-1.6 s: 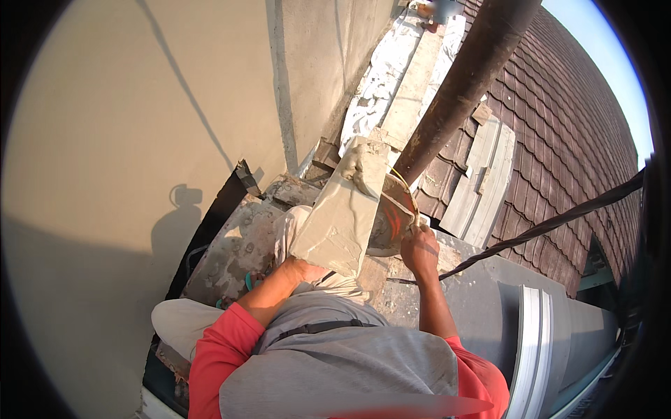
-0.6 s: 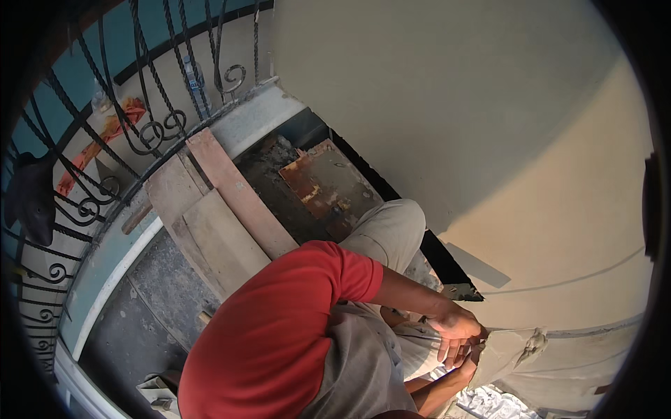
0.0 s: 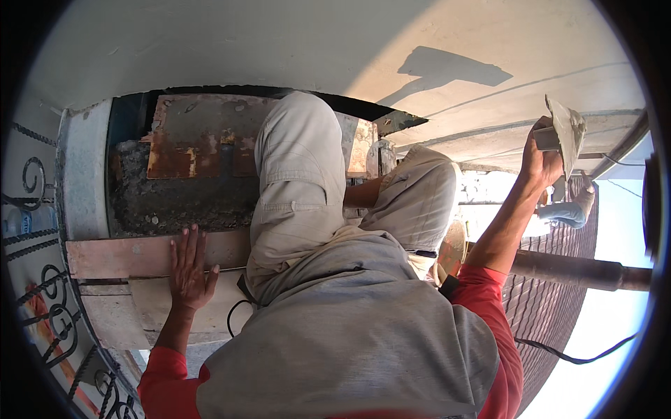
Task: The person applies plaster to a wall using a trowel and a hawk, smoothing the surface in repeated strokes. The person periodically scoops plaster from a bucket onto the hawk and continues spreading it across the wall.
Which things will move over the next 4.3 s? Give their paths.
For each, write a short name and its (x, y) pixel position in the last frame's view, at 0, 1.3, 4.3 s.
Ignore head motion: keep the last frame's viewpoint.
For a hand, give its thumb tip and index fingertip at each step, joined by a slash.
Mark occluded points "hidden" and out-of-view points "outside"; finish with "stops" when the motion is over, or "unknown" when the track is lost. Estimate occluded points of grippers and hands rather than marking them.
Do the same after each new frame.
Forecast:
white rectangular plastering trowel: (563, 134) (581, 164) hidden
right hand: (573, 136)/(570, 128) (588, 166)/(587, 156) unknown

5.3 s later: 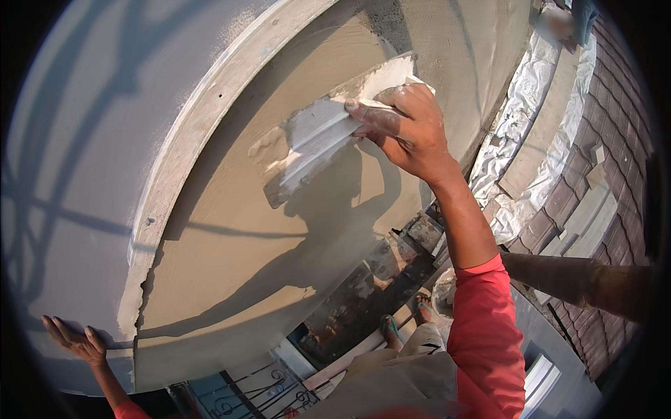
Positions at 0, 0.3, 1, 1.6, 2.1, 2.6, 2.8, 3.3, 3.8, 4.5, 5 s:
white rectangular plastering trowel: (335, 126) (308, 73) (304, 194) (360, 45) (372, 135) (357, 128) (300, 143) (230, 264) (242, 147) (300, 163) (348, 60)
right hand: (364, 134)/(352, 105) (331, 74)/(297, 64) (317, 211)/(298, 201) (364, 60)/(377, 45) (371, 143)/(381, 133) (360, 115)/(358, 116) (298, 150)/(307, 134) (238, 278)/(238, 256) (253, 155)/(236, 145) (306, 171)/(305, 158) (353, 63)/(368, 49)

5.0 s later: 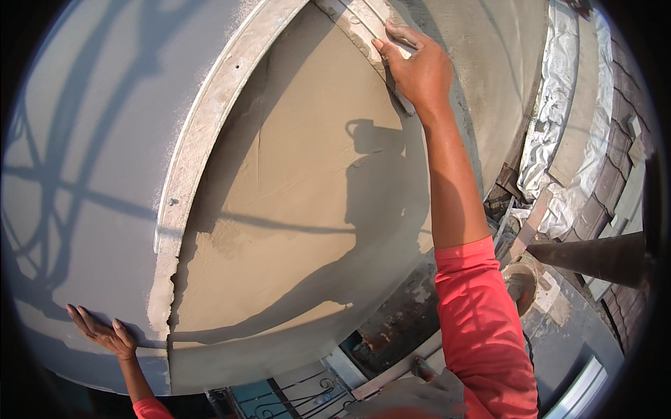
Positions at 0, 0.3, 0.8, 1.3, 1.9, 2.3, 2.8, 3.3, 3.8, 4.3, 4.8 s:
white rectangular plastering trowel: (372, 42) (376, 68) (403, 111) (371, 60) (334, 76) (276, 160) (244, 286) (233, 199) (274, 268) (270, 213) (286, 137)
right hand: (378, 43)/(390, 29) (384, 73)/(393, 61) (407, 105)/(412, 106) (384, 73)/(391, 57) (349, 88)/(362, 73) (296, 177)/(308, 157) (252, 300)/(246, 283) (244, 195)/(225, 194) (278, 290)/(258, 286) (279, 228)/(276, 214) (303, 157)/(313, 137)

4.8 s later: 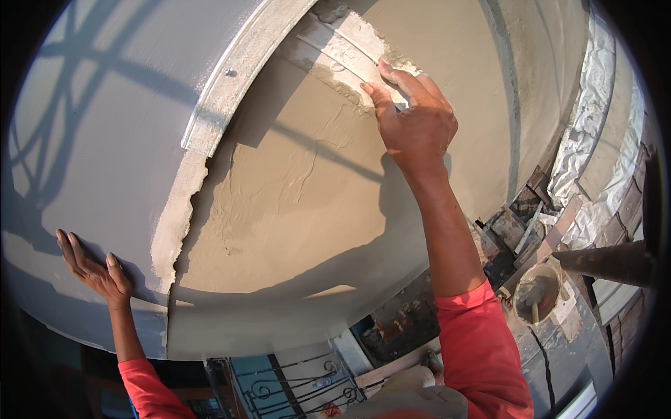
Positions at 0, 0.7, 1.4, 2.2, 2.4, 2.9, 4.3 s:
white rectangular plastering trowel: (356, 65) (462, 32) (306, 118) (255, 223) (253, 255) (241, 221) (293, 209)
right hand: (372, 88)/(386, 70) (458, 8)/(466, 3) (334, 138)/(343, 115) (269, 240)/(269, 221) (259, 269)/(254, 253) (253, 232)/(227, 235) (304, 227)/(303, 216)

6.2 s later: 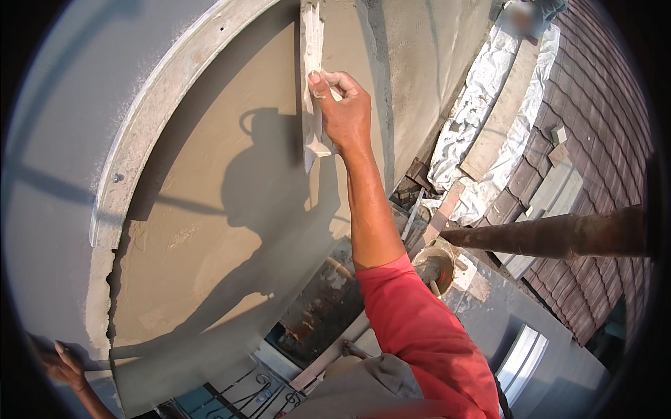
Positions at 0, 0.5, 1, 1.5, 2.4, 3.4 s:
white rectangular plastering trowel: (313, 84) (356, 47) (350, 25) (302, 93) (257, 80) (191, 247)
right hand: (310, 80)/(315, 86) (359, 50)/(365, 49) (351, 23)/(360, 20) (316, 113)/(322, 90) (277, 98)/(293, 77) (205, 262)/(204, 239)

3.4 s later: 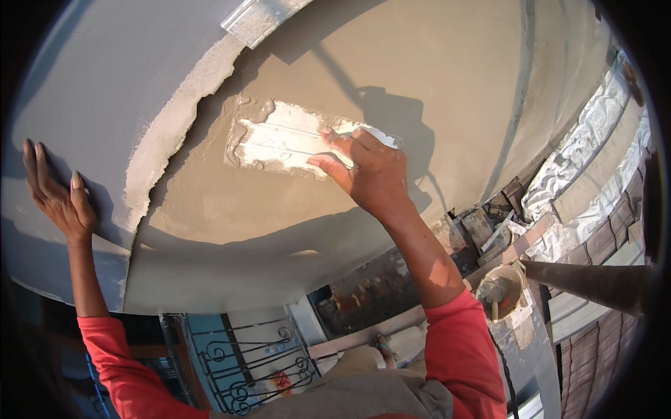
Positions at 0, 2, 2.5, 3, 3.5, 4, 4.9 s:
white rectangular plastering trowel: (309, 139) (467, 79) (329, 200) (398, 265) (432, 262) (251, 240) (185, 206)
right hand: (317, 162)/(329, 135) (477, 70)/(467, 92) (337, 201)/(333, 208) (415, 263)/(395, 245) (449, 264)/(433, 250) (285, 253)/(261, 234) (206, 209)/(182, 207)

